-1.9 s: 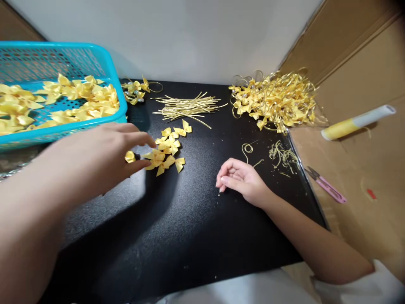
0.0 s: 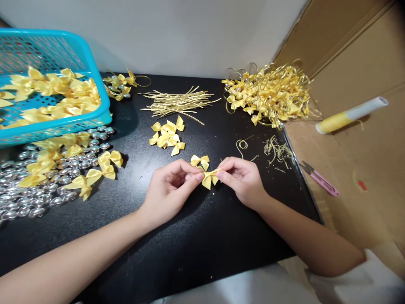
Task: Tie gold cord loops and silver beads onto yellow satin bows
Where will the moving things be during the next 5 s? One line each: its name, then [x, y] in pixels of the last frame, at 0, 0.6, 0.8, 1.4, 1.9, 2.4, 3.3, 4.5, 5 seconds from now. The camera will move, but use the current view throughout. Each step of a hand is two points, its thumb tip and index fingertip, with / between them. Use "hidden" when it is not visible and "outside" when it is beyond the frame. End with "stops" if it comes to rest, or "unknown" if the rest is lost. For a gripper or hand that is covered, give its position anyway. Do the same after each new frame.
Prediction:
yellow satin bow: [209, 177] [207, 180] [207, 183] [208, 186] [209, 189] [212, 201] [210, 207] [183, 190] [179, 176]
yellow satin bow: [200, 161] [200, 161] [200, 161] [200, 161] [200, 161] [200, 161] [200, 161] [208, 172] [210, 169]
left hand: [205, 178]/[198, 180] [209, 182]/[207, 167] [205, 179]/[206, 178] [201, 186]/[201, 188] [202, 189]/[199, 191] [207, 196]/[203, 199] [208, 202]/[196, 206] [187, 180]/[189, 193] [197, 169]/[189, 171]
right hand: [215, 173]/[217, 177] [214, 182]/[209, 169] [212, 183]/[215, 179] [213, 183]/[211, 187] [215, 184]/[215, 187] [214, 196]/[219, 198] [210, 202]/[224, 202] [213, 168]/[213, 163] [213, 168]/[214, 162]

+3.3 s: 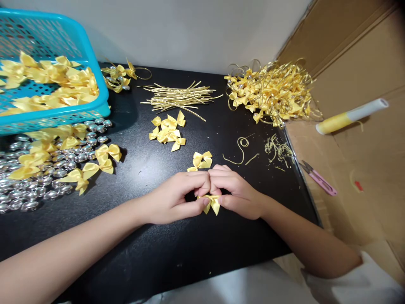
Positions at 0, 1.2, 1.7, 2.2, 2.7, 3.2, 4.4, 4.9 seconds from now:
yellow satin bow: [212, 203] [185, 185] [180, 171] [137, 171] [76, 171] stops
yellow satin bow: [202, 160] [209, 168] [211, 165] [212, 160] [208, 179] [205, 182] [208, 198] [207, 198]
left hand: [209, 198]/[196, 202] [188, 176]/[190, 189] [198, 165]/[190, 167] unknown
right hand: [211, 199]/[225, 199] [213, 165]/[213, 160] [214, 164]/[214, 159] [217, 162]/[219, 167] [212, 175]/[214, 175] [208, 185]/[214, 183] [209, 195]/[222, 200] [210, 199]/[221, 201]

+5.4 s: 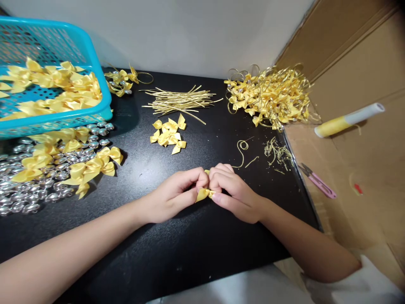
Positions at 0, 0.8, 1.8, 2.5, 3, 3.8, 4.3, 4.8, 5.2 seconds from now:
yellow satin bow: [206, 194] [207, 178] [208, 178] [207, 173] [207, 175] hidden hidden hidden hidden
yellow satin bow: [206, 173] [206, 173] [206, 173] [206, 173] [206, 173] [207, 175] [207, 182] [210, 182] [209, 188]
left hand: [205, 188]/[194, 194] [203, 175]/[200, 174] [205, 180]/[202, 177] [207, 177]/[201, 165] [203, 177]/[201, 173] [208, 183]/[206, 176] [203, 181]/[203, 182] [205, 184]/[205, 187] [205, 187]/[203, 187]
right hand: [211, 194]/[220, 198] [207, 185]/[214, 169] [211, 173]/[215, 170] [209, 175]/[209, 173] [214, 170]/[209, 173] [209, 176]/[212, 179] [211, 182]/[214, 184] [211, 186]/[213, 183] [210, 188]/[216, 189]

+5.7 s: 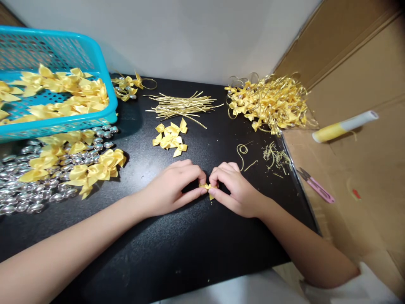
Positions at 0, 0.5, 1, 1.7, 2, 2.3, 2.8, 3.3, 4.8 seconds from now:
yellow satin bow: [209, 190] [204, 201] [206, 201] [155, 150] [117, 146] stops
yellow satin bow: [180, 149] [180, 149] [180, 149] [180, 149] [180, 149] [181, 149] [199, 173] [203, 183] [200, 198]
left hand: [206, 190]/[201, 189] [206, 194]/[197, 203] [210, 198]/[195, 205] [168, 161]/[164, 160] unknown
right hand: [208, 190]/[215, 192] [207, 197]/[215, 200] [207, 197]/[216, 201] [246, 162]/[245, 161] [239, 161]/[238, 163] [235, 163]/[234, 165] [206, 175]/[203, 170] [207, 177]/[208, 180] [208, 191]/[210, 195]

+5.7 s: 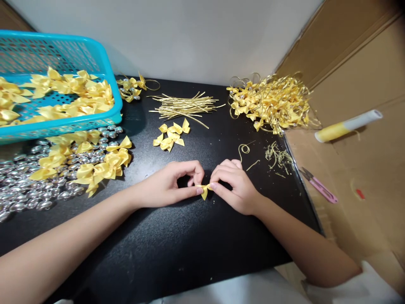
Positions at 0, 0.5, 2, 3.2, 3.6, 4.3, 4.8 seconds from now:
yellow satin bow: [204, 190] hidden [142, 155] stops
yellow satin bow: [167, 144] [167, 144] [209, 180] [208, 191] [209, 199] [195, 171] hidden
left hand: [207, 190]/[198, 190] [147, 148]/[145, 138] [206, 182]/[204, 185] [205, 186]/[204, 190] [206, 192]/[197, 200] [187, 175]/[177, 180] [173, 153]/[174, 152]
right hand: [209, 183]/[214, 193] [213, 176]/[214, 184] [212, 182]/[212, 181] [212, 186]/[217, 192] [212, 192]/[219, 198] [217, 182]/[215, 175] [219, 177]/[215, 167]

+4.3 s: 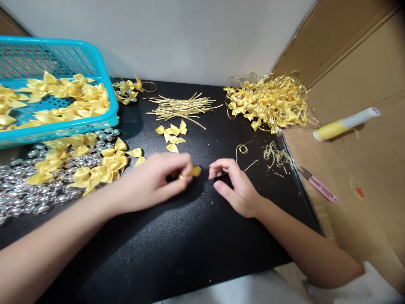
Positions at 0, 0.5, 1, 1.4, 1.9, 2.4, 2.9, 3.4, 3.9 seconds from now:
yellow satin bow: [175, 144] [172, 143] [203, 184] [206, 185] [207, 182] [203, 185] [211, 199] [205, 185] [206, 186]
left hand: [184, 177]/[174, 182] [169, 155]/[171, 153] [198, 191]/[198, 184] [204, 185]/[204, 185] [204, 182]/[203, 184] [205, 183]/[202, 185] [207, 187]/[211, 173] [203, 182]/[203, 182] [200, 185]/[200, 188]
right hand: [214, 183]/[211, 175] [216, 177]/[211, 168] [202, 193]/[203, 185] [208, 184]/[209, 190] [212, 176]/[209, 187] [209, 182]/[211, 183] [210, 184]/[208, 187] [212, 182]/[212, 186] [211, 183]/[212, 188]

